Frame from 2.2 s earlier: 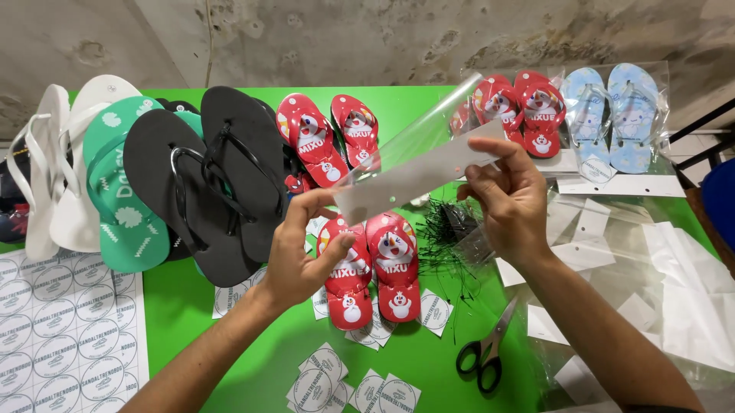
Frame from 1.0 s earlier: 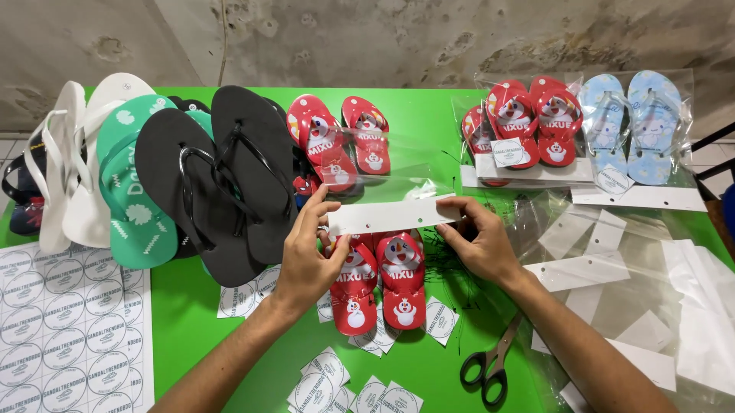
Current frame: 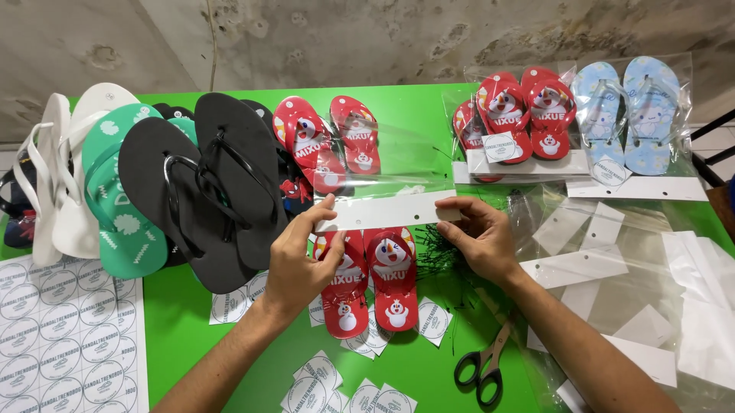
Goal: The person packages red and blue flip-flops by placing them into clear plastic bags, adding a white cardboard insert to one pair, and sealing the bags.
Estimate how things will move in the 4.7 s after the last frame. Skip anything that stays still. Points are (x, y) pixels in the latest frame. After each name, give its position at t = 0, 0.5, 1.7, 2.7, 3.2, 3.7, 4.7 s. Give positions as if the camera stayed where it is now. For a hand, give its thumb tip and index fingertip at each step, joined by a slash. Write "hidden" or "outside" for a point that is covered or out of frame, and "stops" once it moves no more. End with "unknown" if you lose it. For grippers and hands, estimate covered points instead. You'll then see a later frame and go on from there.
clear plastic bag with white header: (385, 174) (386, 180) (379, 186) (378, 174) (372, 173) (376, 171) (370, 166)
pair of red Mixue flip-flops: (369, 279) (369, 279) (369, 279) (369, 279) (369, 279) (363, 279) (381, 316)
left hand: (345, 234)/(337, 213) (349, 239)/(340, 222) (343, 249)/(344, 238) (332, 222)/(335, 220) (325, 218)/(330, 214) (338, 220)/(335, 217) (324, 216)/(331, 213)
right hand: (440, 224)/(440, 203) (439, 225)/(440, 204) (442, 225)/(437, 213) (431, 225)/(434, 203) (404, 284)/(394, 275) (376, 316)/(353, 288) (418, 328)/(388, 314)

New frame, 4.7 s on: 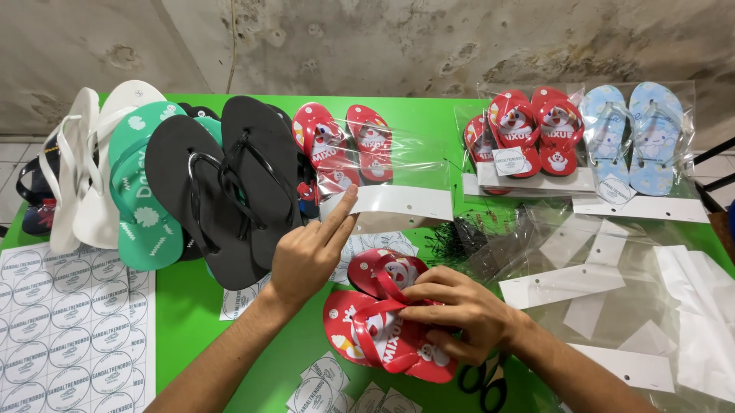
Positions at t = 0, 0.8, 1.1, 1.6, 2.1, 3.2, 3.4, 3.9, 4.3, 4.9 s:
clear plastic bag with white header: (388, 172) (382, 179) (382, 181) (385, 182) (372, 178) (372, 174) (377, 174) (393, 178) (377, 180) (378, 187)
pair of red Mixue flip-flops: (393, 319) (400, 279) (409, 269) (412, 267) (417, 259) (417, 260) (422, 260) (425, 255) (419, 257) (403, 265)
left hand: (342, 218)/(348, 215) (348, 222)/(349, 220) (360, 232)/(369, 225) (356, 243)/(380, 228) (365, 248)/(384, 235) (365, 247)/(383, 230) (371, 252)/(392, 237) (373, 268)/(379, 243) (357, 229)/(357, 217) (344, 216)/(380, 223)
right hand: (430, 332)/(401, 316) (433, 300)/(414, 277) (427, 292)/(417, 262) (421, 289)/(415, 258) (425, 283)/(422, 249) (402, 315)/(398, 254) (406, 311)/(406, 258) (407, 300)/(414, 241) (402, 308)/(409, 249) (396, 323)/(391, 262)

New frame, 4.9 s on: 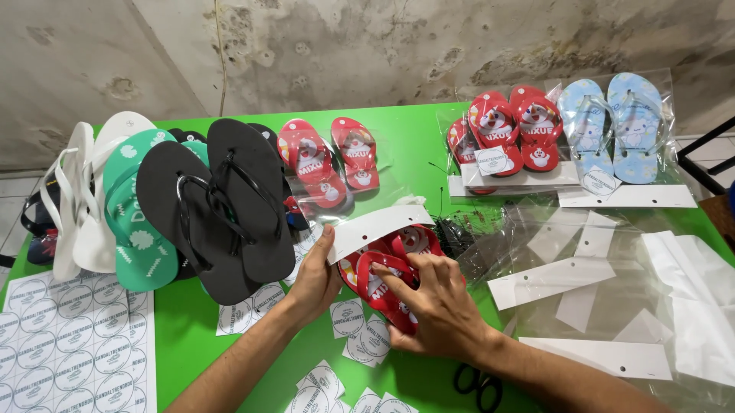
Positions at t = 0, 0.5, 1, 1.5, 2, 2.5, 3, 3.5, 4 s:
clear plastic bag with white header: (362, 195) (360, 204) (366, 206) (365, 206) (364, 204) (371, 209) stops
pair of red Mixue flip-flops: (393, 270) (398, 260) (399, 256) (398, 257) (389, 259) (393, 259) (389, 260) (390, 255) (390, 254)
left hand: (330, 226)/(367, 229) (359, 247)/(366, 225) (367, 257)/(374, 242) (368, 258)/(375, 249) (356, 247)/(367, 246) (366, 258)/(370, 259) (356, 248)/(368, 244) (371, 260)/(387, 250) (371, 259)/(389, 247)
right hand: (388, 326)/(378, 267) (389, 318)/(387, 262) (391, 314)/(394, 268) (391, 310)/(393, 266) (387, 327)/(383, 270) (390, 314)/(396, 270) (380, 321)/(379, 272) (373, 325)/(386, 269) (369, 327)/(382, 261)

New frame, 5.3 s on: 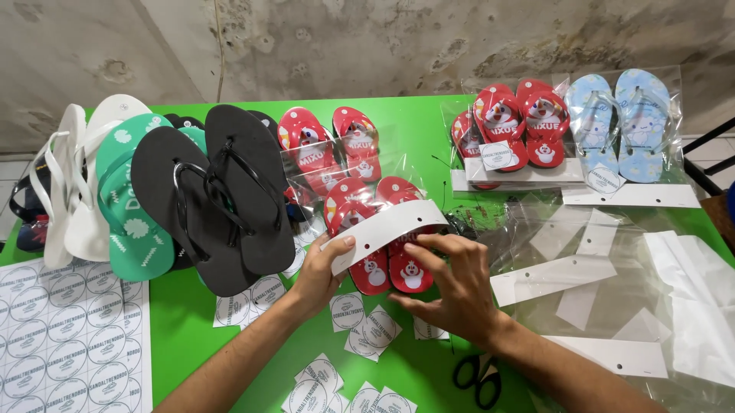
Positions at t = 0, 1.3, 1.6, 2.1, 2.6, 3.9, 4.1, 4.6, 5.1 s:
clear plastic bag with white header: (365, 193) (373, 187) (374, 185) (388, 191) (389, 193) (380, 195) (384, 200) (394, 206) (397, 210)
pair of red Mixue flip-flops: (380, 235) (386, 227) (383, 224) (394, 232) (395, 232) (380, 209) (383, 210) (394, 203) (396, 202)
left hand: (350, 241)/(356, 234) (382, 296)/(335, 196) (370, 288)/(328, 202) (375, 295)/(341, 215) (378, 295)/(343, 217) (377, 266)/(343, 211) (379, 264)/(350, 210) (375, 262)/(359, 218) (368, 259)/(351, 220)
right hand: (389, 297)/(411, 248) (398, 290)/(429, 213) (395, 292)/(438, 205) (407, 276)/(456, 201) (409, 272)/(455, 202) (410, 278)/(438, 225) (413, 269)/(440, 229) (415, 268)/(450, 239) (423, 267)/(448, 250)

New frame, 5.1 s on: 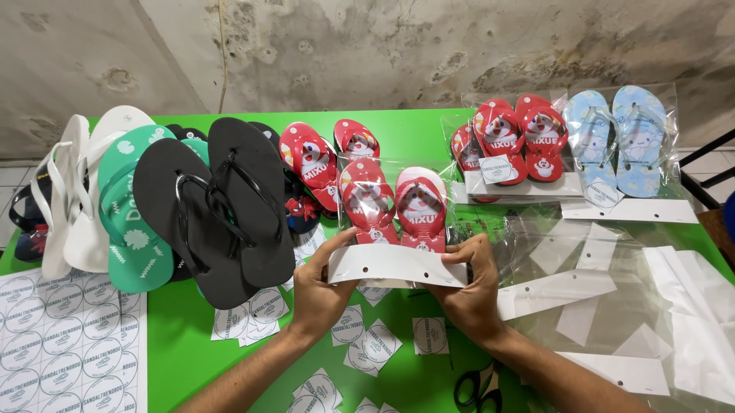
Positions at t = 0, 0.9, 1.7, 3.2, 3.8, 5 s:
left hand: (367, 270)/(351, 231) (364, 273)/(350, 220) (374, 301)/(373, 243) (375, 301)/(371, 243) (384, 304)/(370, 247) (357, 290)/(363, 241)
right hand: (421, 279)/(447, 261) (401, 337)/(392, 329) (384, 310)/(378, 259) (392, 311)/(406, 298) (393, 298)/(394, 253) (376, 355)/(363, 341)

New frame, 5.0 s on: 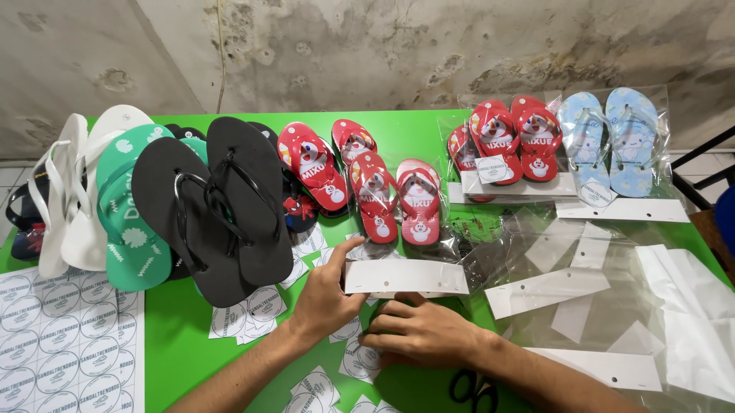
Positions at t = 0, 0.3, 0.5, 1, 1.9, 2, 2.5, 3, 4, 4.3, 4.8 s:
square paper label with round logo: (370, 350) (378, 353) (375, 346) (381, 326) (377, 280) (377, 276) (375, 255) (378, 250) (381, 253) (382, 261) (383, 261)
left hand: (356, 289)/(363, 240) (355, 290)/(361, 240) (359, 286)/(360, 238) (360, 288)/(361, 239) (361, 290)/(360, 237) (361, 291)/(357, 238) (361, 292)/(357, 254) (364, 298)/(354, 260) (366, 307)/(362, 269) stops
right hand: (376, 354)/(363, 339) (380, 342)/(370, 337) (382, 334)/(379, 332) (398, 320)/(387, 318) (399, 303)/(400, 294) (400, 303)/(404, 301) (398, 307)/(401, 303) (389, 311)/(388, 258) (397, 295)/(389, 252) (398, 288)/(399, 284) (402, 288)/(394, 271)

